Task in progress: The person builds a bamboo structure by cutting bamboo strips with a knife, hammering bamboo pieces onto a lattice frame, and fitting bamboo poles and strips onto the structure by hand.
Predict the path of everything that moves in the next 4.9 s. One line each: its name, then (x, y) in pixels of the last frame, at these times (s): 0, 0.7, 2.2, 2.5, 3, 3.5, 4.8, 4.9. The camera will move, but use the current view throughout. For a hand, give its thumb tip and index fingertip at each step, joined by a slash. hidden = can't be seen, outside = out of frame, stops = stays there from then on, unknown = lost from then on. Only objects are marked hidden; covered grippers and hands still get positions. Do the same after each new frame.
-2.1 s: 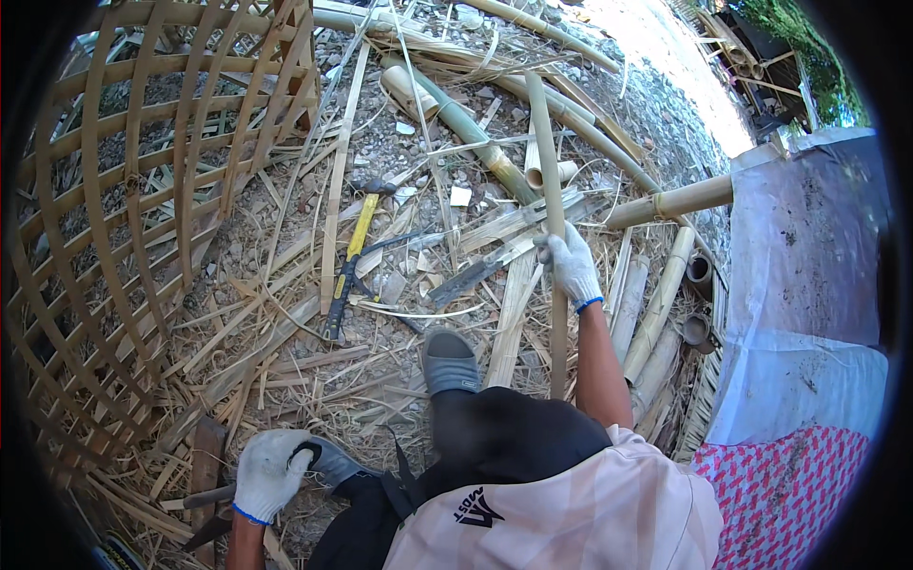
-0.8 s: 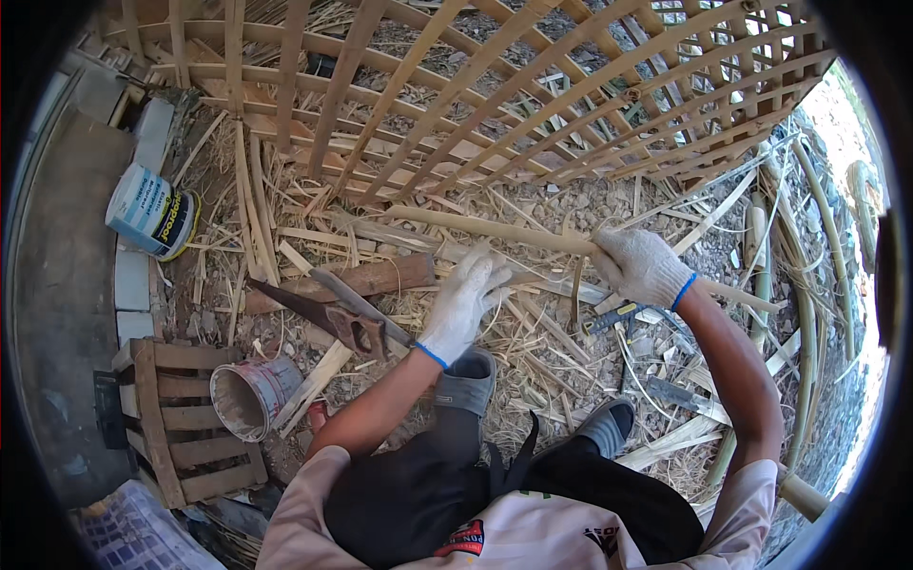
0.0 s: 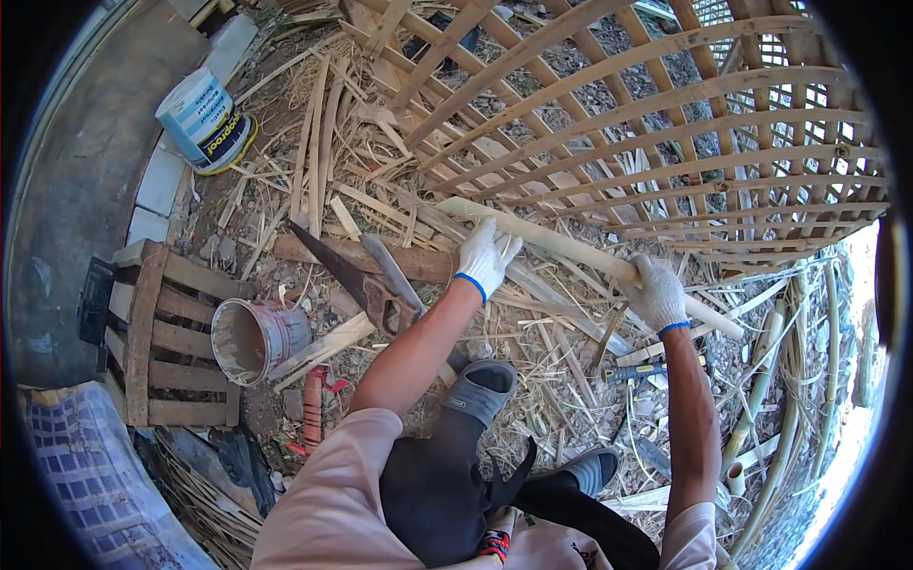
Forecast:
short split bamboo strip with a node: (585, 255) (510, 236) (381, 228) stops
machete with a curved black handle: (395, 276) (395, 276) (395, 276) (395, 276) (395, 276) (473, 319) (517, 349) (517, 349)
left hand: (489, 216)/(497, 221) (409, 207)/(420, 209) (329, 182)/(315, 173) (379, 334)/(371, 320) (416, 341)/(421, 347) (401, 317)/(414, 321) (525, 403)/(529, 387) (517, 406)/(528, 392)
right hand: (626, 280)/(636, 266) (651, 295)/(661, 274) (509, 391)/(512, 372) (485, 353)/(482, 351) (485, 377)/(478, 364) (520, 369)/(517, 345) (590, 481)/(595, 473) (588, 477)/(594, 469)

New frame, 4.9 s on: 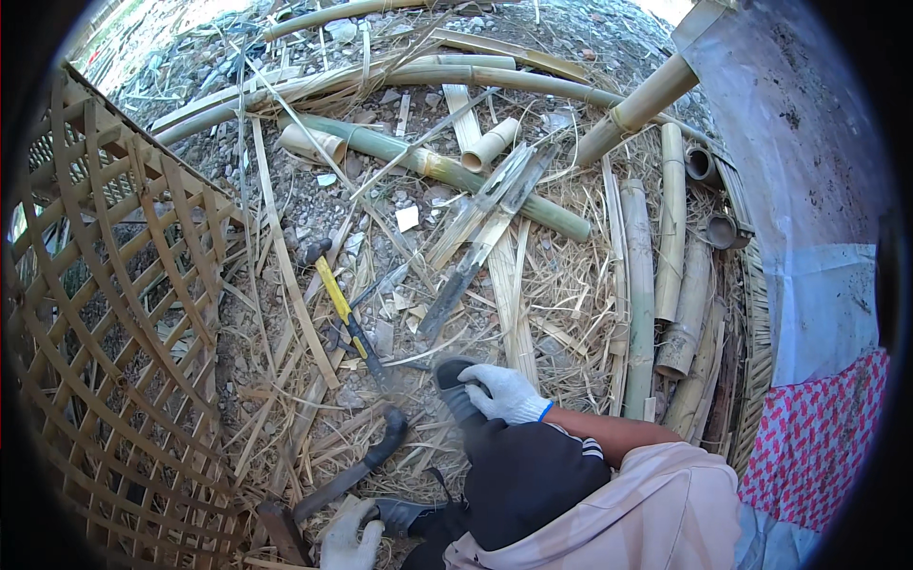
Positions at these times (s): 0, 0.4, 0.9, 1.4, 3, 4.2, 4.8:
left hand: (373, 523)/(365, 501) (328, 545)/(319, 522) outside (406, 542)/(362, 518) outside outside unknown
right hand: (472, 386)/(465, 375) (457, 379)/(455, 373) (460, 367)/(460, 364) (343, 289)/(339, 285) (264, 451)/(256, 445) (290, 365)/(291, 351) (304, 392)/(301, 378)

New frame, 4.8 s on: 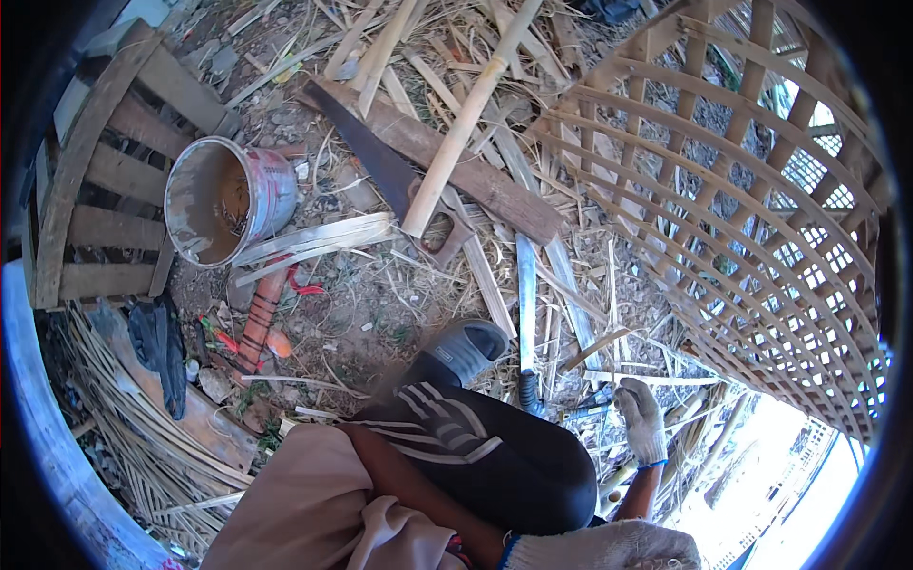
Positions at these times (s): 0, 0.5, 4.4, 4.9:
left hand: outside (680, 507)/(676, 526) unknown
right hand: (624, 394)/(623, 385) (664, 376)/(671, 360) (435, 522)/(430, 538) (515, 494)/(529, 510)

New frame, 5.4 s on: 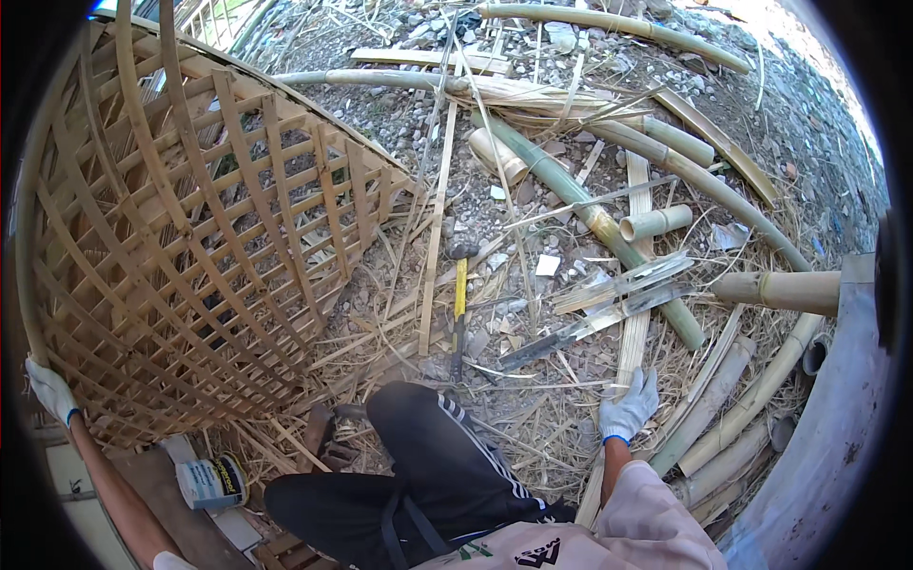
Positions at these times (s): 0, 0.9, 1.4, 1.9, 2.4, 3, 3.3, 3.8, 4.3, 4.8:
long flat bamboo slat: hidden hidden (353, 377) (353, 377) (353, 377) (353, 377) (352, 374) (307, 441) (337, 445) (379, 399)
right hand: (615, 391)/(644, 369) (622, 387)/(649, 363) (628, 374)/(652, 355) (640, 358)/(663, 341) (637, 381)/(655, 353) (395, 357)/(386, 347) (402, 351)/(401, 340) (371, 399)/(376, 387) (372, 433)/(365, 412) (436, 346)/(427, 333)

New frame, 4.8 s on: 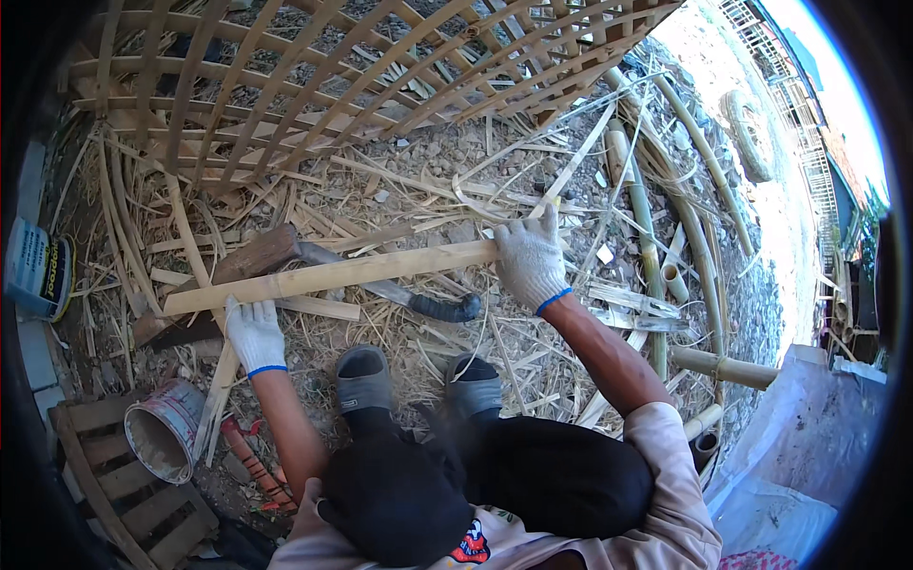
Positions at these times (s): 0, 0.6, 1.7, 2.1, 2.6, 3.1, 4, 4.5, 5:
long flat bamboo slat: (374, 268) (354, 235) (375, 189) (370, 216) (367, 218) (366, 221) (356, 230) (365, 201) (401, 156)
left hand: (225, 294)/(235, 288) (244, 256)/(262, 245) (246, 217)/(261, 203) (237, 238)/(245, 223) (234, 234)/(247, 221) (228, 242)/(239, 228) (218, 251)/(225, 236) (227, 225)/(241, 212) (250, 199)/(264, 185)
right hand: (506, 252)/(504, 233) (545, 240)/(552, 231) (454, 108)/(470, 119) (462, 109)/(469, 114) (447, 110)/(448, 120) (433, 117)/(411, 135) (436, 137)/(436, 136) (440, 134)/(442, 138) (504, 138)/(531, 150)

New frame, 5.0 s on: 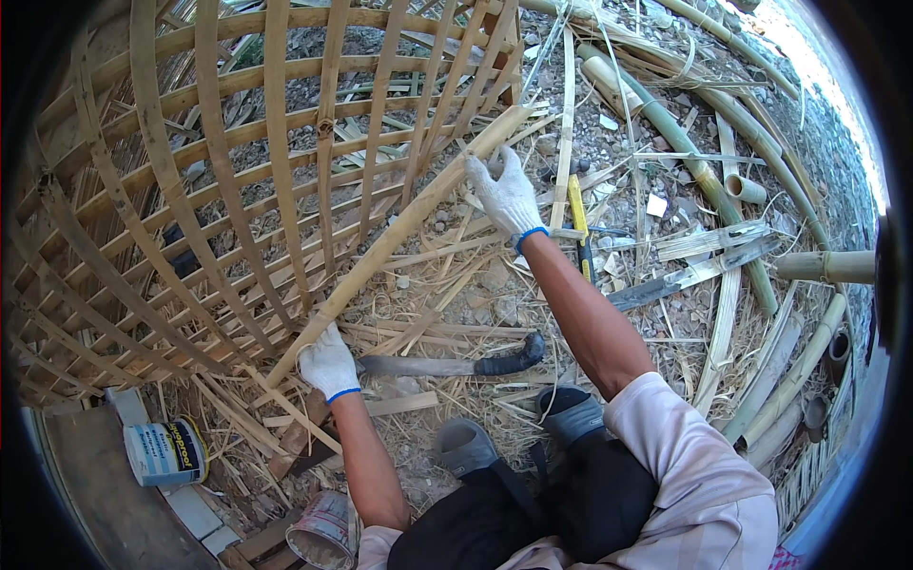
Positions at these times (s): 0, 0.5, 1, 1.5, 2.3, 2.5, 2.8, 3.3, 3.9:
long flat bamboo slat: (397, 234) (403, 205) (395, 206) (392, 222) (407, 199) (395, 207) (394, 212) (392, 219) (395, 212)
left hand: (302, 343)/(307, 322) (316, 305)/(325, 280) (314, 299)/(329, 287) (308, 300)/(327, 291) (301, 304)/(323, 300) (331, 269)/(347, 273) (335, 267)/(346, 274) (350, 258)/(368, 248) (345, 252)/(363, 244)
right hand: (467, 162)/(508, 145) (473, 128)/(481, 122) (467, 122)/(471, 121) (477, 120)/(474, 126) (454, 135)/(454, 138) (455, 134)/(455, 137) (458, 134)/(456, 137) stops

